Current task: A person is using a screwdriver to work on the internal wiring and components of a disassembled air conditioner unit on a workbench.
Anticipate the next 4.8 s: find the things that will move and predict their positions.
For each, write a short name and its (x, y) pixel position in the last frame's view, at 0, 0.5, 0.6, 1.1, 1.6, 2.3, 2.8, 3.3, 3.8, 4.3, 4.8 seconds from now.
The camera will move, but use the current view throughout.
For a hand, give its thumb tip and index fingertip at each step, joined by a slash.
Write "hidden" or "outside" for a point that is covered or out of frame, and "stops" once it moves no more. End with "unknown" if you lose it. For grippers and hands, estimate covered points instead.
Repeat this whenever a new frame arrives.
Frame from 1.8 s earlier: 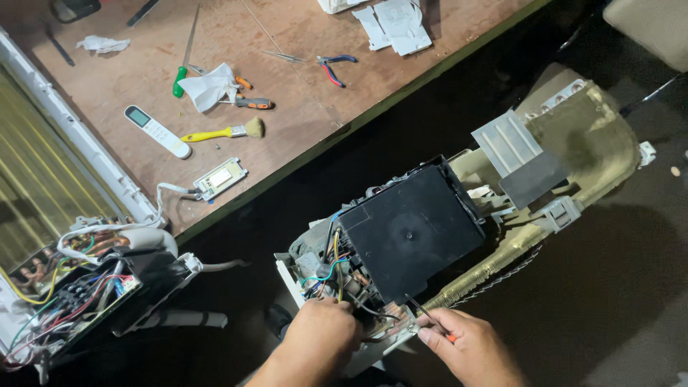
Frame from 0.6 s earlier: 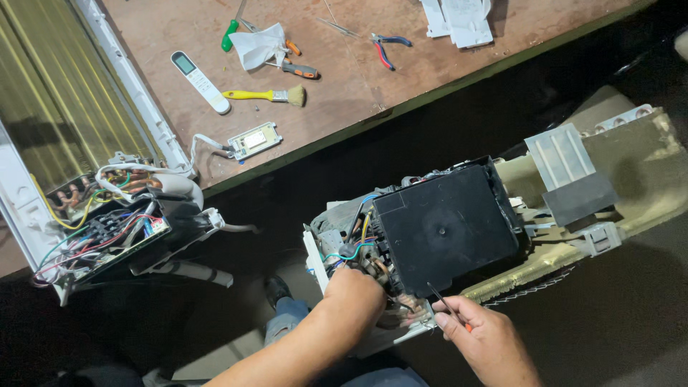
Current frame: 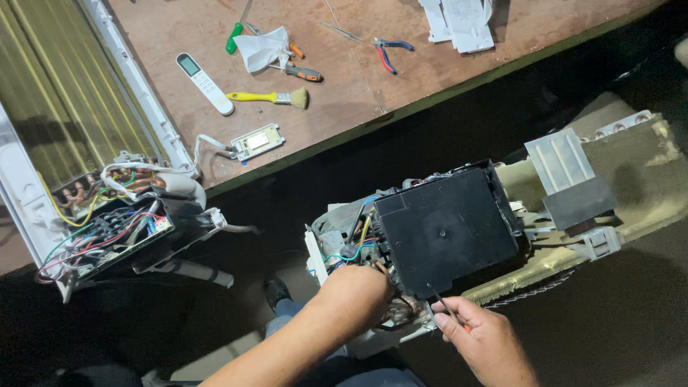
grey and orange screwdriver: (460, 320) (460, 320) (459, 319) (462, 322) (449, 322) (438, 318) (423, 343) (411, 341) (445, 318) (462, 292) (431, 248)
yellow and grey cable: (363, 234) (365, 234) (364, 231) (364, 231) (365, 232) (365, 228) (370, 230) (376, 230) (368, 234) (371, 283) (372, 283)
left hand: (377, 308)/(374, 311) (381, 326)/(376, 326) (385, 327)/(377, 324) (355, 317)/(353, 317) (366, 312)/(365, 314) (377, 280)/(378, 280) (371, 283)/(374, 285) (374, 289)/(378, 289) (371, 286)/(372, 292) (388, 337)/(386, 336) (388, 319)/(381, 296)
right hand: (441, 323)/(436, 316) (442, 322)/(436, 315) (441, 323)/(435, 314) (442, 328)/(437, 316) (428, 328)/(425, 314) (420, 320)/(419, 303) (407, 327)/(397, 309) (397, 326)/(401, 305) (424, 311)/(424, 288) (440, 293)/(432, 274) (413, 261)/(401, 243)

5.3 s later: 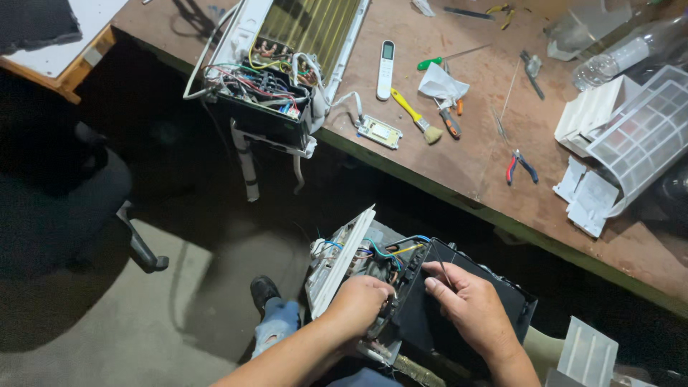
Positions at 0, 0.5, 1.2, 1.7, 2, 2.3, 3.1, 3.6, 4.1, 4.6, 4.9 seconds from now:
grey and orange screwdriver: (450, 285) (452, 282) (451, 277) (451, 277) (449, 278) (447, 278) (441, 283) (404, 288) (401, 281) (397, 277) (393, 278)
yellow and grey cable: (389, 290) (381, 293) (371, 293) (385, 293) (392, 268) (391, 291) (375, 294) (378, 292) (384, 285) (382, 279) (380, 277)
left hand: (384, 301)/(398, 302) (376, 312)/(386, 293) (378, 331)/(369, 325) (388, 315)/(391, 305) (387, 308)/(395, 297) (386, 314)/(398, 305) (391, 329)/(375, 321) (387, 338)/(382, 335) (391, 327)/(380, 328) (388, 323)/(377, 329) (388, 321)/(376, 328)
right hand: (432, 289)/(423, 273) (433, 284)/(423, 269) (433, 284)/(422, 268) (432, 284)/(422, 268) (430, 284)/(420, 268) (430, 284)/(420, 268) (420, 291)/(414, 279) (396, 314)/(390, 313) (403, 314)/(409, 308) (397, 304)/(407, 298) (397, 298)/(405, 297)

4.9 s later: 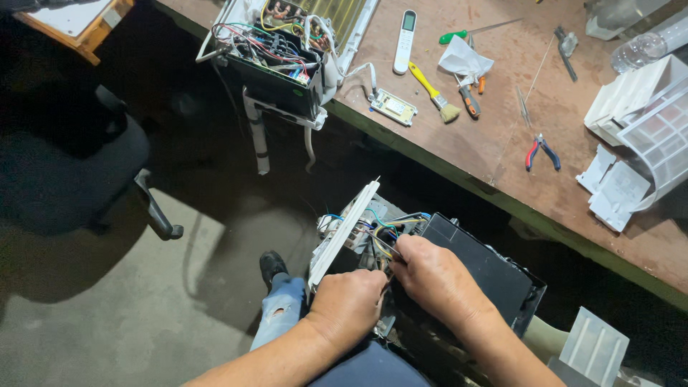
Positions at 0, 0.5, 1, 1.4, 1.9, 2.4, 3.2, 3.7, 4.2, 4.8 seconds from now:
grey and orange screwdriver: (396, 252) (407, 252) (402, 247) (403, 240) (418, 242) (462, 277) (429, 326) (395, 345) (376, 334) (375, 330)
yellow and grey cable: (383, 250) (383, 255) (383, 252) (380, 245) (381, 245) (394, 260) stops
left hand: (388, 294)/(375, 300) (382, 306)/(381, 306) (380, 311)/(385, 300) (383, 300)/(380, 278) (374, 292)/(373, 283) (378, 228)/(377, 229) (403, 228)/(391, 226) (373, 269)/(377, 255) (383, 246)/(383, 240) (361, 245)/(363, 227)
right hand: (398, 272)/(406, 271) (400, 286)/(406, 279) (403, 276)/(408, 274) (391, 270)/(396, 268) (398, 254)/(397, 255) (438, 276)/(433, 277) (408, 318)/(407, 313) (376, 334)/(376, 336) (367, 323)/(361, 336) (365, 319)/(371, 333)

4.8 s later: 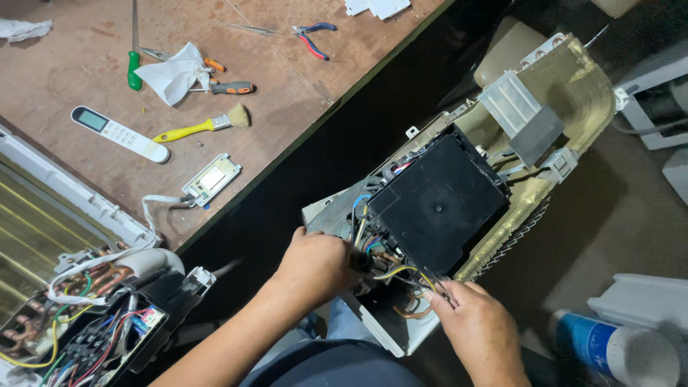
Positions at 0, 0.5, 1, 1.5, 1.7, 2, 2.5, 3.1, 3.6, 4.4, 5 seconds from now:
grey and orange screwdriver: (443, 296) (453, 297) (420, 289) (395, 282) (393, 272) (394, 277) (430, 276) (346, 299) (281, 335) (381, 295) (461, 239)
yellow and grey cable: (396, 271) (396, 271) (377, 271) (369, 264) (359, 231) (359, 235) (372, 269) stops
green wire: hidden (367, 255) (362, 241) (368, 246) (371, 260) (366, 255) (356, 258) stops
left hand: (363, 287)/(342, 275) (365, 272)/(360, 268) (352, 253)/(353, 253) (352, 260)/(353, 259) (357, 281)/(366, 281) (354, 274)/(351, 280) (333, 245)/(327, 265) (328, 335)/(322, 304) (267, 360)/(277, 357) (322, 277)/(327, 282) (332, 268)/(328, 266)
right hand: (432, 304)/(443, 298) (437, 305)/(445, 310) (415, 297)/(415, 278) (383, 289)/(396, 286) (381, 279)/(393, 275) (380, 285)/(391, 280) (414, 285)/(409, 278) (360, 272)/(321, 278) (310, 351)/(305, 322) (381, 284)/(367, 294) (457, 229)/(441, 242)

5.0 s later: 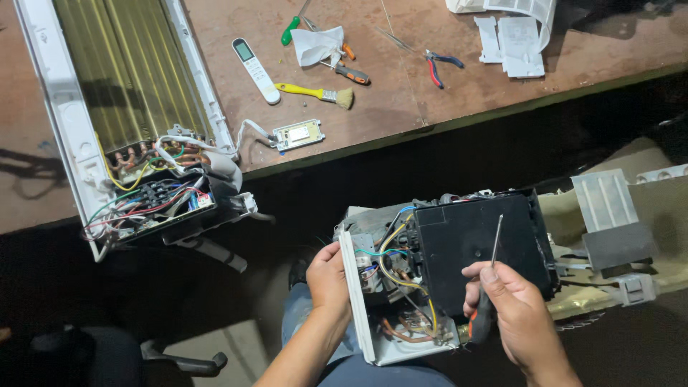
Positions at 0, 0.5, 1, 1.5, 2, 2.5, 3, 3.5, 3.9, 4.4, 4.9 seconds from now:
grey and orange screwdriver: (486, 288) (487, 279) (487, 284) (423, 295) (300, 294) (306, 260) (316, 253) (325, 244) (320, 248) (302, 252) (295, 256)
left hand: (354, 252)/(351, 249) (355, 247)/(354, 248) (350, 252)/(354, 250) (334, 262)/(342, 259) (281, 334)/(293, 295) (280, 280)/(290, 265) (281, 273)/(282, 269) (304, 245)/(299, 263) (279, 276)/(279, 269) (269, 269)/(272, 257) (265, 265)/(267, 245)
right hand: (487, 275)/(465, 282) (487, 269)/(467, 279) (484, 270)/(466, 277) (428, 290)/(417, 295) (309, 291)/(296, 294) (344, 252)/(337, 246) (354, 251)/(348, 244) (352, 249)/(345, 243) (356, 246)/(348, 246) (331, 243)/(324, 249) (333, 251)/(328, 255)

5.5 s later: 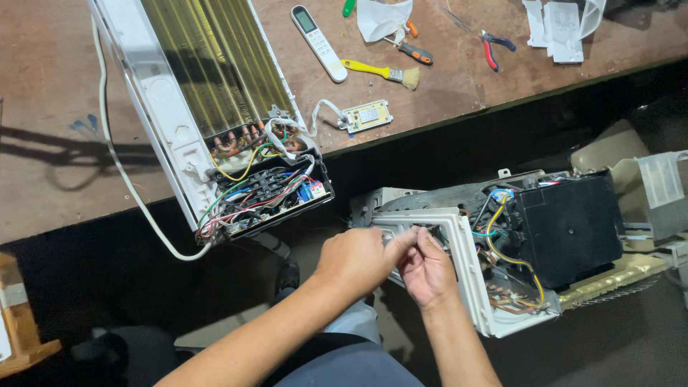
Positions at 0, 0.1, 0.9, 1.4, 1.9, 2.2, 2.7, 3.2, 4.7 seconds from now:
grey and orange screwdriver: (400, 243) (406, 242) (401, 243) (402, 250) (451, 280) (485, 301) (553, 343) (571, 251) (497, 233)
left hand: (409, 245)/(384, 247) (400, 267)/(394, 247) (405, 228)/(384, 290) (397, 253)/(390, 285) (436, 239)/(438, 236) (436, 239)/(432, 232) (431, 240)/(429, 245) (440, 232)/(446, 247) (454, 243)/(447, 243)
right hand: (422, 235)/(413, 236) (422, 230)/(414, 237) (421, 236)/(412, 236) (427, 237)/(416, 240) (416, 239)/(408, 244) (416, 290)/(406, 288) (575, 348)/(559, 345) (572, 263)/(557, 265) (495, 243)/(489, 246)

